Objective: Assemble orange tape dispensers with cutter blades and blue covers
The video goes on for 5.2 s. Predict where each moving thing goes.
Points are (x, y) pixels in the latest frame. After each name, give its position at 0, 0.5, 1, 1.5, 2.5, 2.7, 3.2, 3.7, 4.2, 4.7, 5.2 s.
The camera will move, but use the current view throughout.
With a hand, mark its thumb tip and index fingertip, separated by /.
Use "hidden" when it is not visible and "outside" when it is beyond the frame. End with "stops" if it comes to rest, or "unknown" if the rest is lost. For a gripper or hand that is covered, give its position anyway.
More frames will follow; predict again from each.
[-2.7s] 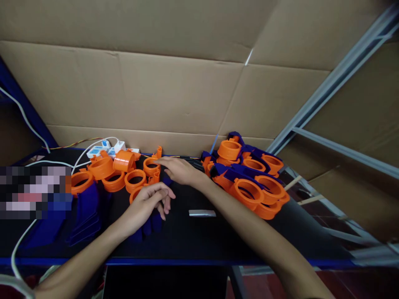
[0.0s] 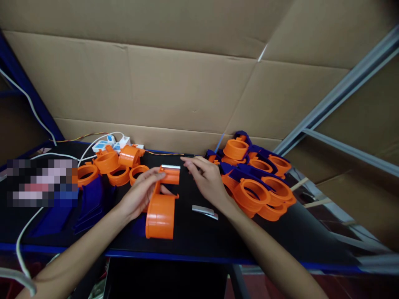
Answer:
orange tape dispenser body: (161, 207) (155, 199) (157, 199) (159, 200) (171, 208) (170, 210) (146, 202) (148, 205) (152, 209) (156, 214) (150, 211)
metal cutter blade: (171, 167) (162, 160) (164, 160) (164, 162) (170, 165) (169, 166) (162, 163) (154, 161) (161, 167) (162, 168) hidden
black roller: hidden hidden hidden (188, 169) (170, 169) (169, 171) (151, 163) (156, 166) (162, 172) stops
small blue end cap: (173, 179) (173, 179) (173, 179) (173, 179) (173, 179) (173, 179) (173, 179) (177, 186) (180, 173) (176, 175) (182, 172)
left hand: (167, 173)/(167, 173) (157, 166)/(159, 170) (159, 167)/(159, 168) (160, 168)/(160, 167) (171, 177)/(169, 169) (172, 179)/(170, 171) (147, 159)/(161, 164) (152, 164)/(165, 168) (162, 170)/(163, 172) (165, 171)/(166, 172) (160, 168)/(168, 172)
right hand: (185, 166)/(179, 163) (191, 174)/(186, 164) (197, 174)/(190, 167) (195, 174)/(187, 168) (177, 172)/(179, 168) (177, 176)/(175, 173) (178, 182)/(170, 179) (180, 189)/(175, 180) (181, 168)/(184, 180) (177, 173)/(176, 176) (176, 179)/(176, 162)

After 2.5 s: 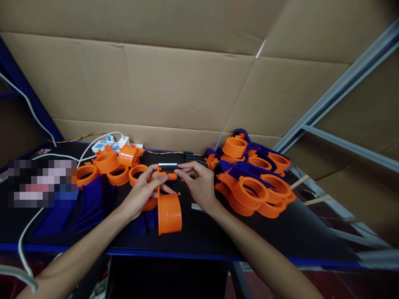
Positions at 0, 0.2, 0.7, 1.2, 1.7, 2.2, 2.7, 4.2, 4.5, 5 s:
orange tape dispenser body: (168, 206) (168, 209) (144, 201) (146, 204) (151, 208) (154, 213) (148, 210) (160, 223) (160, 222) (164, 222)
metal cutter blade: (168, 164) (167, 165) (159, 162) (152, 160) (159, 166) (160, 167) hidden (165, 174) (166, 176) (166, 177)
black roller: (168, 168) (167, 170) (149, 162) (154, 165) (161, 171) (162, 172) (161, 169) (164, 180) (165, 182) (165, 183)
small blue end cap: (170, 179) (170, 179) (170, 179) (175, 184) (177, 171) (172, 173) (177, 171) (181, 182) (186, 184) (187, 184)
left hand: (169, 176)/(167, 168) (170, 178)/(168, 170) (145, 159)/(159, 164) (151, 163)/(163, 167) (160, 169)/(161, 171) (163, 170)/(164, 170) (158, 167)/(166, 171) (173, 185)/(171, 179) (175, 188)/(173, 179) (176, 190)/(173, 178)
right hand: (176, 171)/(177, 167) (176, 174)/(174, 172) (177, 181)/(169, 177) (180, 188)/(174, 179) (180, 167)/(183, 179) (175, 172)/(175, 175) (174, 178)/(174, 161) (177, 193)/(175, 174) (178, 195)/(176, 178) (180, 195)/(177, 177)

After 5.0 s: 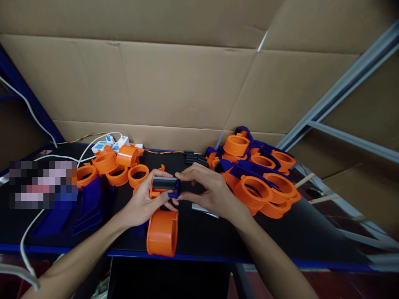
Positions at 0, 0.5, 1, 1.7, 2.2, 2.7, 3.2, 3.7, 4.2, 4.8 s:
orange tape dispenser body: (163, 224) (180, 230) (154, 196) (105, 177) (91, 193) (96, 199) (145, 179) (144, 186) (153, 192) (154, 186)
metal cutter blade: (165, 178) (170, 170) hidden hidden hidden (102, 140) hidden hidden hidden hidden
black roller: (164, 184) (171, 177) (146, 158) hidden hidden hidden hidden hidden hidden hidden
small blue end cap: (176, 189) (185, 178) hidden hidden hidden hidden (127, 149) (128, 152) (144, 160) (136, 159)
curved blue cover: hidden hidden hidden hidden hidden (116, 132) (174, 161) (171, 156) (172, 159) (184, 151)
left hand: (175, 191)/(171, 179) (159, 179)/(173, 168) (144, 160)/(149, 161) (86, 143)/(116, 131) (69, 144)/(117, 132) (72, 152)/(123, 144) (129, 146)/(145, 147) (133, 150)/(151, 151) (151, 160)/(155, 157) (144, 158)/(149, 156)
right hand: (179, 196)/(176, 177) (184, 186)/(182, 166) (165, 199)/(159, 184) (138, 192)/(135, 196) unknown

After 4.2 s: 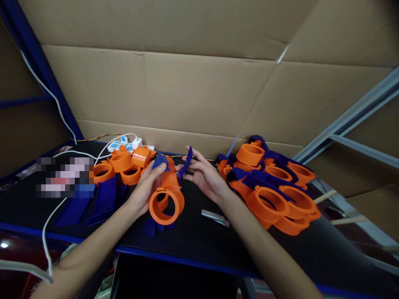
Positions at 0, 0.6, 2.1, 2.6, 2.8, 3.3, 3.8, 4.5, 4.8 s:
metal cutter blade: hidden hidden (147, 167) (149, 172) (151, 174) (150, 177) (149, 174) hidden hidden
small blue end cap: (160, 162) (151, 161) (158, 179) (159, 186) (161, 189) (161, 194) (161, 192) (161, 148) (170, 150)
curved blue cover: (186, 164) (197, 157) (178, 168) (179, 175) (181, 177) (184, 181) (185, 179) (190, 152) (184, 150)
left hand: (167, 163)/(169, 160) (160, 161)/(164, 159) (170, 180)/(148, 161) (173, 188)/(152, 161) (174, 192)/(154, 161) (172, 198)/(155, 161) (167, 197)/(153, 160) (151, 159)/(148, 149) (147, 158)/(148, 151)
right hand: (189, 165)/(187, 147) (202, 154)/(200, 151) (184, 165)/(180, 164) (177, 191)/(176, 163) (178, 193)/(177, 166) (177, 198)/(179, 166) (175, 198)/(177, 166) (188, 157)/(182, 147) (185, 154)/(186, 151)

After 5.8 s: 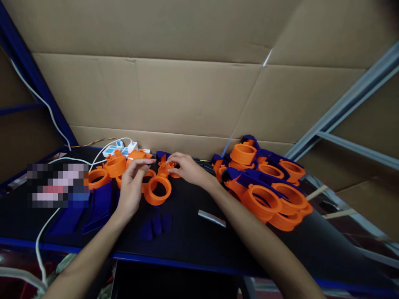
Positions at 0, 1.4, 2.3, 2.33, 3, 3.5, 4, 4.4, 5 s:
orange tape dispenser body: (158, 186) (153, 197) (163, 206) (164, 206) (160, 210) (157, 198) (160, 200) (170, 205) (170, 208)
metal cutter blade: hidden (201, 214) (180, 167) (180, 167) (172, 168) (162, 159) (162, 161) (165, 166) (168, 167)
black roller: hidden hidden hidden hidden hidden (193, 170) (194, 168) (178, 169) (169, 171)
left hand: (149, 164)/(152, 162) (158, 164)/(157, 169) (174, 177)/(171, 173) (174, 177)/(171, 173) (170, 173)/(168, 177) (160, 166)/(159, 172) (163, 168)/(161, 171) (170, 174)/(166, 171) (173, 177)/(174, 172)
right hand: (168, 168)/(165, 165) (213, 216)/(206, 218) (184, 167)/(178, 168) (183, 168)/(178, 168) (184, 161)/(177, 156) (193, 175)/(191, 167) (194, 170)/(189, 165) (183, 173)/(181, 165) (177, 175)/(172, 168)

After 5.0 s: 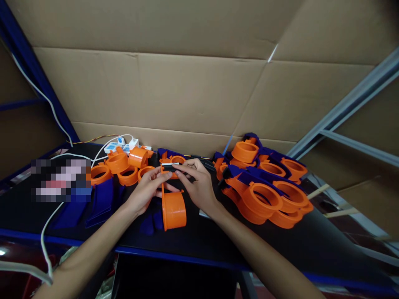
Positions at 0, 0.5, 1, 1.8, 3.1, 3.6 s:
orange tape dispenser body: (173, 203) (162, 199) (150, 191) (158, 205) (173, 212) (168, 199)
metal cutter blade: (170, 164) (161, 159) (163, 162) (167, 167) (172, 166) hidden
black roller: (170, 168) (162, 164) (142, 159) (172, 171) (171, 171) (164, 162)
small blue end cap: hidden hidden hidden (179, 174) (182, 172) (172, 165)
left hand: (174, 173)/(175, 169) (162, 165)/(165, 166) (142, 154)/(151, 158) (168, 171)/(172, 176) (170, 177)/(176, 169) (158, 164)/(163, 164)
right hand: (179, 172)/(173, 165) (182, 172)/(176, 164) (175, 196)/(166, 190) (176, 182)/(175, 166) (181, 182)/(184, 175) (186, 178)/(178, 174)

